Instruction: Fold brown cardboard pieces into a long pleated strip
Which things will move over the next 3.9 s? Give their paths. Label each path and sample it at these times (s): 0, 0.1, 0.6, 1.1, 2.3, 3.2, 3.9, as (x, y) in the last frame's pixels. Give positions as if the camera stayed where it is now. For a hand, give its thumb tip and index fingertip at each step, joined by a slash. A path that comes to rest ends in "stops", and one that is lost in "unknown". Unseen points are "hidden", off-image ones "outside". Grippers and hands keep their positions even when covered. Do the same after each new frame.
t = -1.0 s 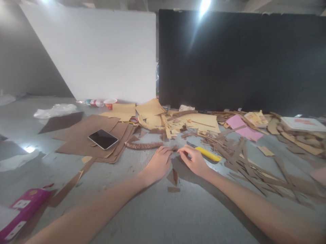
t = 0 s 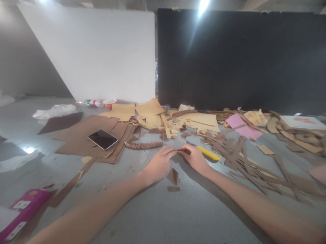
small brown cardboard piece: (179, 150) (180, 150) (181, 144) (184, 146) (173, 155) stops
left hand: (168, 158)/(180, 153) (168, 159)/(180, 153) (168, 158)/(178, 155) (168, 157)/(177, 154) (174, 150)/(174, 155) (173, 152)/(172, 158) (174, 153)/(173, 160)
right hand: (178, 151)/(179, 154) (179, 151)/(179, 154) (184, 145)/(180, 143) (183, 147)/(181, 138) (182, 155)/(174, 156) (177, 160)/(172, 159) (176, 159)/(174, 160)

